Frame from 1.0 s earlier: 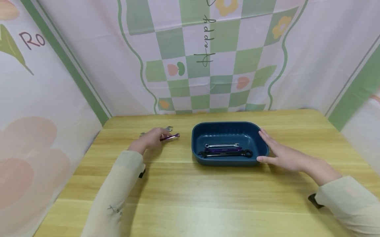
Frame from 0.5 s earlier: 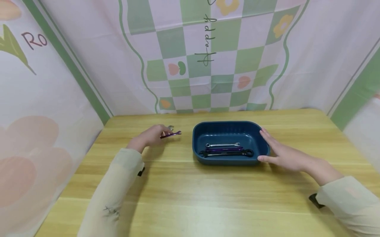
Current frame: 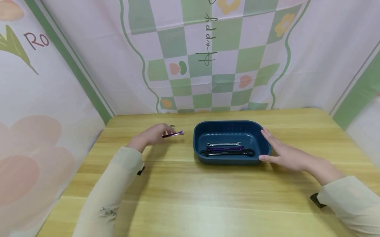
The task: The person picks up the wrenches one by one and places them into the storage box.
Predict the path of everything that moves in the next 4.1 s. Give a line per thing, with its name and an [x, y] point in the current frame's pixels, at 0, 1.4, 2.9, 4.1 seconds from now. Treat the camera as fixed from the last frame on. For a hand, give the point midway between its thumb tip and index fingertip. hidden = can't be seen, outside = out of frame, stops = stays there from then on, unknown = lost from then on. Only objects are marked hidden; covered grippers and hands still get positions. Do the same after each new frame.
small purple wrench: [169, 136] [190, 133] [214, 136] [226, 139]
left hand: [179, 136] [197, 134] [220, 138] [232, 139]

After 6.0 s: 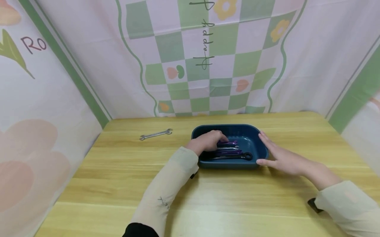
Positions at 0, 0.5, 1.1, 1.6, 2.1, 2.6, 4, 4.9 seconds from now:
left hand: [230, 144] [228, 144] [228, 144] [228, 144] [228, 143] [232, 137] [214, 134] [192, 134]

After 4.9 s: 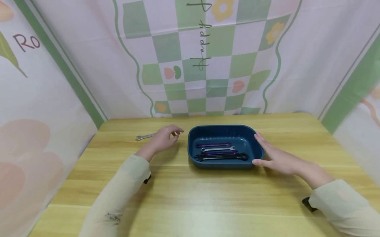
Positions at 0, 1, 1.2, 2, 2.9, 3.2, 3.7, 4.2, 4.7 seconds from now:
left hand: [189, 134] [168, 134] [167, 135] [165, 134] [167, 135] [166, 135] [164, 136] [164, 138] [163, 139]

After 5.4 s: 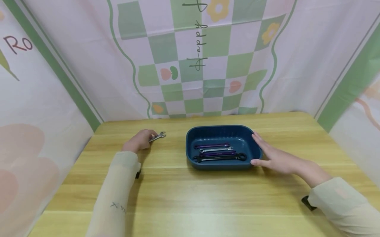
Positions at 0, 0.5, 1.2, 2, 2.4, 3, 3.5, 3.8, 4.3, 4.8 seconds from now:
silver open-end wrench: [152, 140] [153, 139] [154, 139] [158, 137] [163, 135] [168, 131] [176, 131] [179, 130] [187, 130] [195, 130]
left hand: [160, 141] [161, 141] [164, 140] [168, 139] [170, 137] [175, 133] [183, 132] [187, 132] [194, 132] [201, 132]

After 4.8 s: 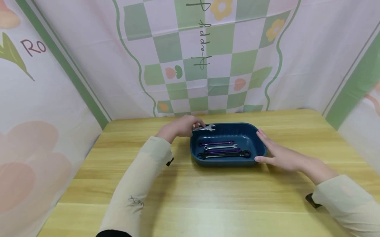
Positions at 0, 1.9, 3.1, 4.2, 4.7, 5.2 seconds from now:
silver open-end wrench: [199, 128] [221, 133] [221, 136] [218, 141] stops
left hand: [205, 130] [228, 134] [228, 137] [225, 142] stops

